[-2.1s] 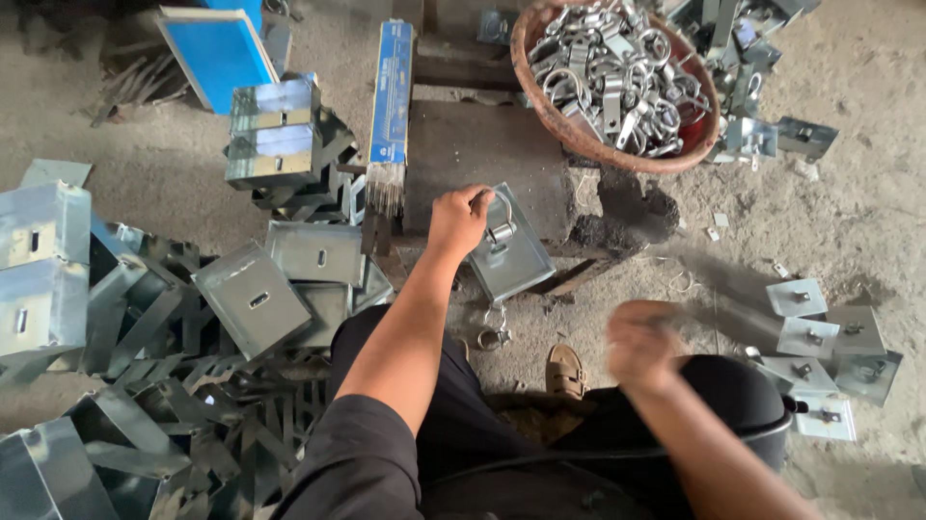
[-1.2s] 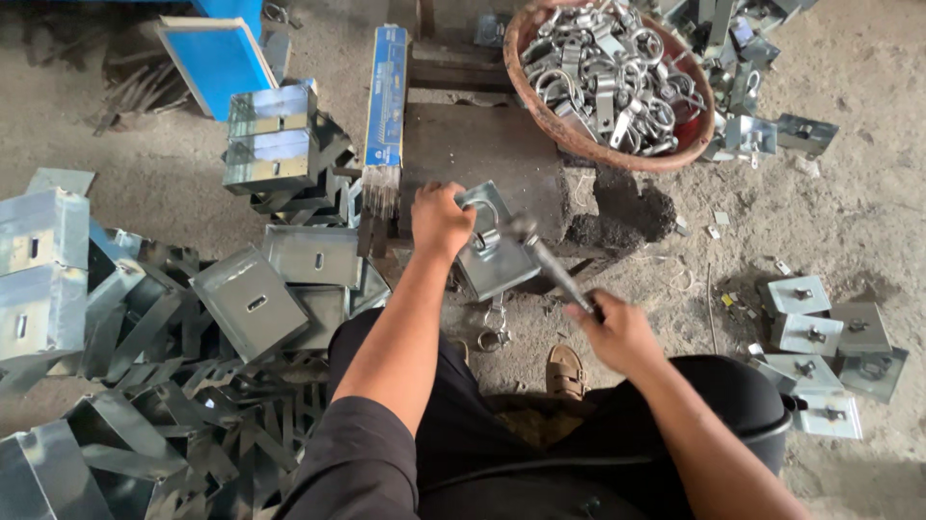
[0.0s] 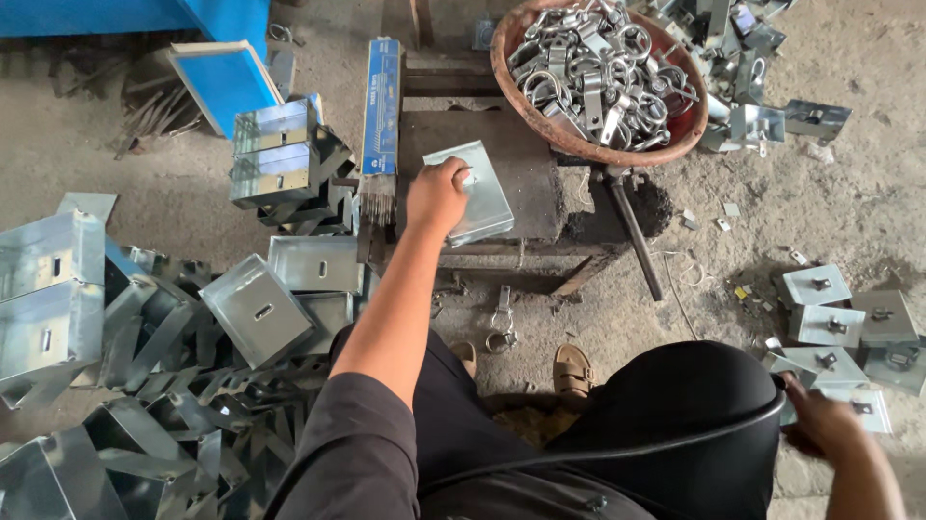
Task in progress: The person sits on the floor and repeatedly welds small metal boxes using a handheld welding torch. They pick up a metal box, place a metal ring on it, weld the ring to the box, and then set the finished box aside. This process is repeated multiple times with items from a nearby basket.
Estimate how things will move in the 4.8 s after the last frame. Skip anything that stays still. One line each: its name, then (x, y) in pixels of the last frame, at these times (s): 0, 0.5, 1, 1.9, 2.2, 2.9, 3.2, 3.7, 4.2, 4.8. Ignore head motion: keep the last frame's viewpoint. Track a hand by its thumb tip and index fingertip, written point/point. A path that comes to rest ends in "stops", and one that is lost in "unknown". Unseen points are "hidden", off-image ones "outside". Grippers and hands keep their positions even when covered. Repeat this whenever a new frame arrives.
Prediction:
black welding electrode holder: (789, 393) (785, 386) (812, 301) (633, 267) (629, 267) stops
right hand: (781, 375)/(792, 414) (761, 362)/(740, 352) (847, 283)/(874, 275) (593, 299)/(627, 270) (589, 299)/(623, 274) (587, 300)/(620, 273) (586, 298)/(619, 271) stops

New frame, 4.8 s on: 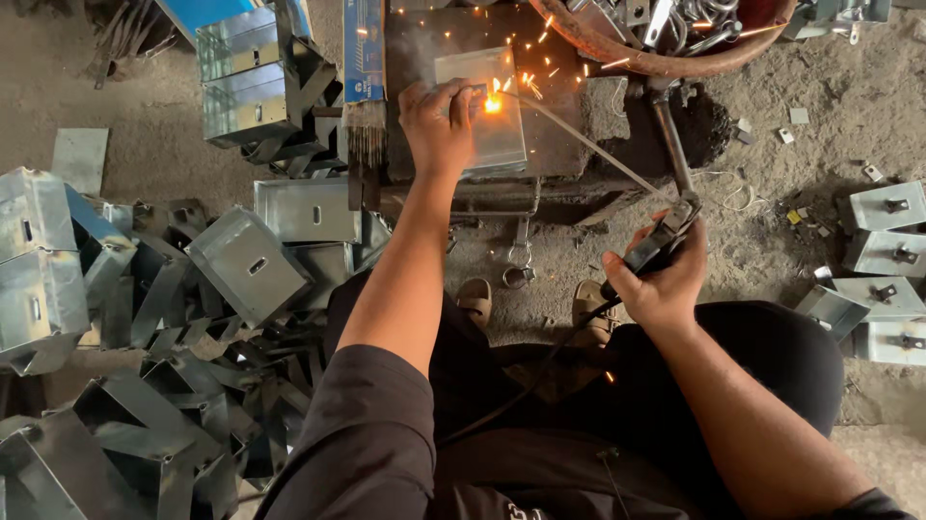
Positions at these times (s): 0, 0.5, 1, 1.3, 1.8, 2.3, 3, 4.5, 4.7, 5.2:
slotted galvanized metal box: (483, 111) (486, 111) (485, 114) (488, 111) (478, 115) (480, 124) (499, 116) (503, 134) (507, 130) (509, 128)
steel ring with clasp: (482, 101) hidden hidden hidden (478, 106) (478, 107) (491, 137) hidden hidden hidden
black welding electrode holder: (654, 246) (650, 242) (648, 242) (650, 237) (698, 225) (729, 224) (780, 230) (697, 234) stops
left hand: (464, 91)/(466, 84) (458, 95)/(437, 81) (461, 99)/(462, 89) (461, 93)/(460, 85) (442, 93)/(433, 81) (532, 180)/(446, 143) (448, 178)/(508, 163) (440, 192)/(431, 94) stops
right hand: (611, 257)/(655, 220) (608, 258)/(651, 224) (603, 257)/(650, 219) (605, 255)/(649, 219) (665, 225)/(710, 189) (740, 205)/(728, 201) (804, 209)/(778, 203) (648, 264)/(687, 234) (650, 262)/(688, 232) (658, 259)/(693, 214)

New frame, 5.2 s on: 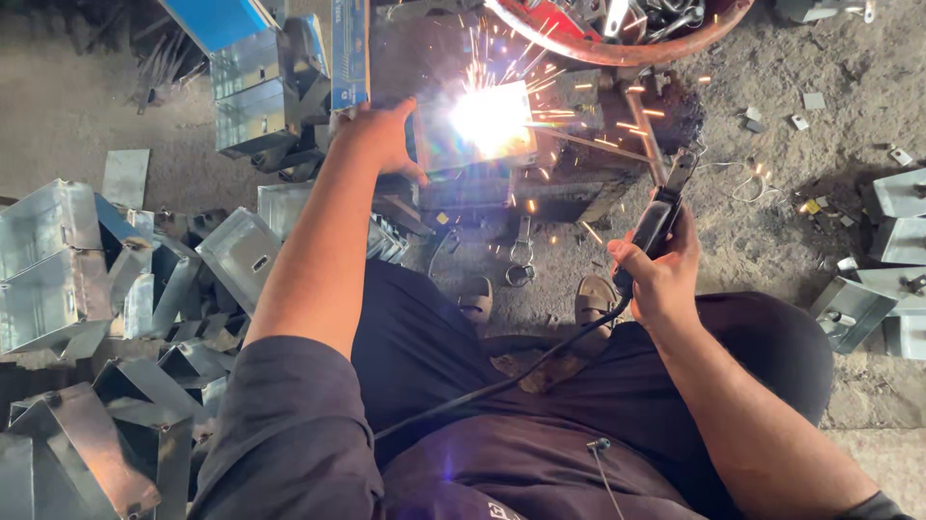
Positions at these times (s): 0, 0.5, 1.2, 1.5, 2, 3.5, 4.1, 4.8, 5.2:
slotted galvanized metal box: (475, 127) (474, 125) (441, 145) (441, 145) (441, 145) (441, 145) (469, 141) (530, 145) outside
steel ring with clasp: hidden hidden (445, 144) (445, 144) hidden hidden (447, 142) (571, 170) outside
black welding electrode holder: (658, 217) (651, 216) (413, 335) (377, 316) (371, 302) (373, 302) (925, 336) (848, 461) (864, 439)
right hand: (618, 246)/(652, 202) (609, 243)/(644, 201) (477, 337)/(467, 316) (444, 318)/(426, 294) (444, 305)/(428, 282) (442, 301)/(425, 274) outside (876, 446)/(834, 475) (909, 453)/(879, 487)

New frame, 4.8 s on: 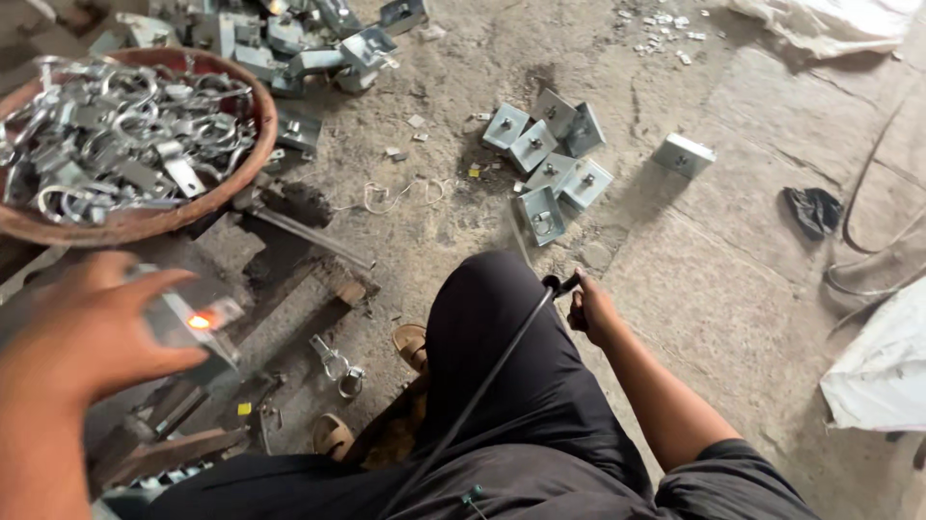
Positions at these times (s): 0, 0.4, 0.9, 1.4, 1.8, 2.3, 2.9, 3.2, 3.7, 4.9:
slotted galvanized metal box: (181, 321) (478, 125) (428, 37) stops
steel ring with clasp: (207, 316) (489, 115) hidden hidden hidden hidden hidden hidden hidden hidden
metal-handled hammer: (301, 231) (301, 231) (301, 231) (301, 231) (301, 231) (301, 231) (301, 231) (301, 231) (301, 231) (243, 362)
black welding electrode holder: (570, 293) (557, 278) stops
slotted galvanized metal box: hidden hidden hidden outside outside (157, 400) (151, 401) (151, 401) (151, 401) (160, 420)
steel ring with clasp: hidden hidden hidden hidden hidden hidden hidden (153, 275) (238, 354) (167, 376)
left hand: (197, 362)/(187, 271) (436, 223)/(384, 149) outside outside outside (120, 426)/(123, 414) (109, 236)/(77, 202) (159, 277)/(161, 262) (200, 326)/(218, 329) (125, 364)/(119, 358)
right hand: (582, 267)/(587, 302) (592, 256)/(603, 286) (571, 205)/(569, 221) (337, 224)/(349, 231) (328, 265)/(337, 269) (299, 312)/(295, 300) (275, 352)/(253, 308) (280, 295)/(268, 225) (280, 362)/(275, 351) (317, 287)/(312, 281)

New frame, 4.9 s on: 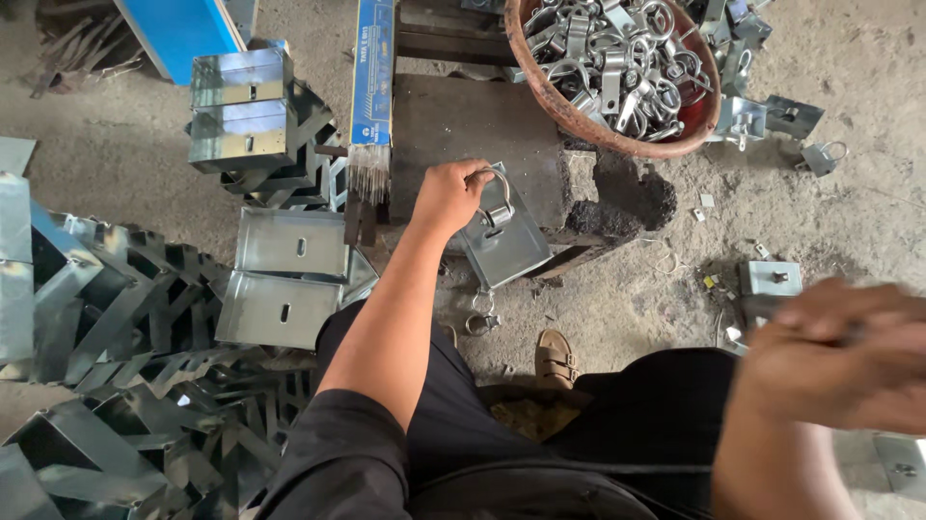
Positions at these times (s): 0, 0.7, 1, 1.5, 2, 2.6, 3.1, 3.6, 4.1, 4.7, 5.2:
metal-handled hammer: (861, 332) (626, 214) stops
black welding electrode holder: (759, 443) (759, 443) (759, 443) (746, 441) (732, 439) (907, 359) (707, 267) (652, 255) (642, 256) (632, 276) (619, 271)
slotted galvanized metal box: (502, 234) (492, 222) (529, 177) (502, 157) (480, 163) (481, 165) (478, 169) (467, 161) (469, 159) (486, 168) (481, 163)
steel ring with clasp: (495, 205) (483, 209) (509, 181) (497, 140) (479, 146) (480, 150) (475, 153) (463, 146) (465, 144) (482, 157) (477, 149)
left hand: (490, 173)/(489, 166) (471, 183)/(462, 170) (480, 170)/(481, 181) (472, 160)/(469, 135) (461, 138)/(462, 139) (467, 141)/(459, 138) (452, 144)/(450, 143) (435, 138)/(441, 133) (435, 138)/(439, 131) (465, 146)/(467, 143) (464, 143)/(463, 138)
right hand: (827, 310)/(806, 297) (646, 265)/(648, 235) (628, 259)/(628, 235) (680, 269)/(691, 246) (730, 428)/(712, 436) (909, 367)/(888, 332) (671, 250)/(688, 233) (611, 247)/(633, 237) (602, 252)/(628, 235) (600, 266)/(627, 258) (583, 270)/(607, 242)

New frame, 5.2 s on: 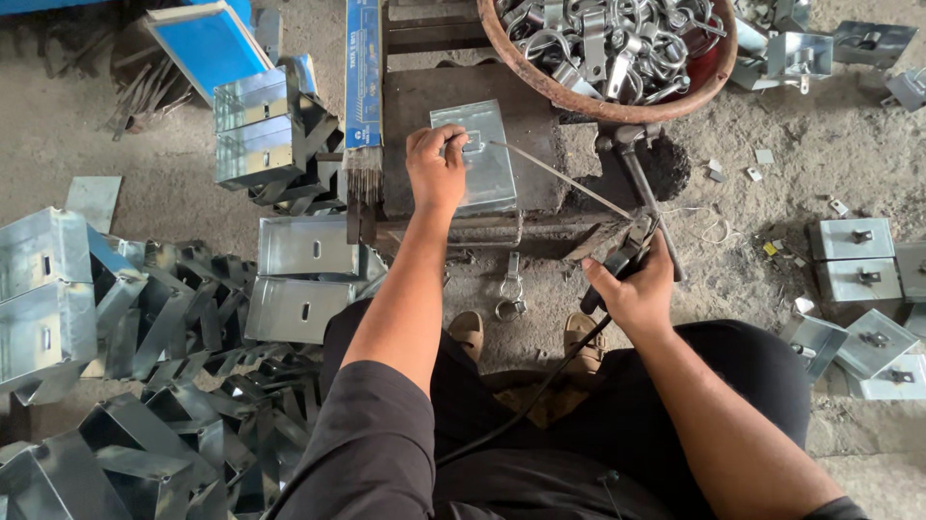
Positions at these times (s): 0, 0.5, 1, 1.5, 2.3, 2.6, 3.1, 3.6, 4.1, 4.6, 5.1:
black welding electrode holder: (619, 261) (609, 261) (609, 259) (607, 259) (611, 256) (633, 250) (678, 239) (717, 251) (672, 254) (658, 252) (660, 251)
slotted galvanized metal box: (476, 157) (477, 158) (477, 156) (476, 157) (476, 154) (478, 160) (465, 151) (491, 171) (498, 174) (496, 175) (497, 166)
steel ring with clasp: (472, 143) (472, 145) hidden hidden (478, 144) (478, 149) (462, 135) (485, 194) (497, 168) hidden hidden
left hand: (462, 137)/(460, 132) (462, 137)/(460, 133) (458, 138)/(460, 133) (456, 137)/(459, 132) (460, 136)/(451, 131) (441, 140)/(427, 133) (509, 201)/(433, 176) (437, 227)/(510, 221) (446, 225)/(432, 138) (440, 229)/(431, 146) (445, 226)/(433, 138)
right hand: (589, 261)/(618, 227) (578, 263)/(608, 235) (577, 264)/(607, 243) (576, 262)/(609, 251) (576, 256)/(607, 226) (599, 246)/(638, 224) (659, 226)/(704, 208) (716, 229)/(738, 225) (650, 245)/(673, 232) (633, 252)/(657, 229) (636, 251)/(656, 229)

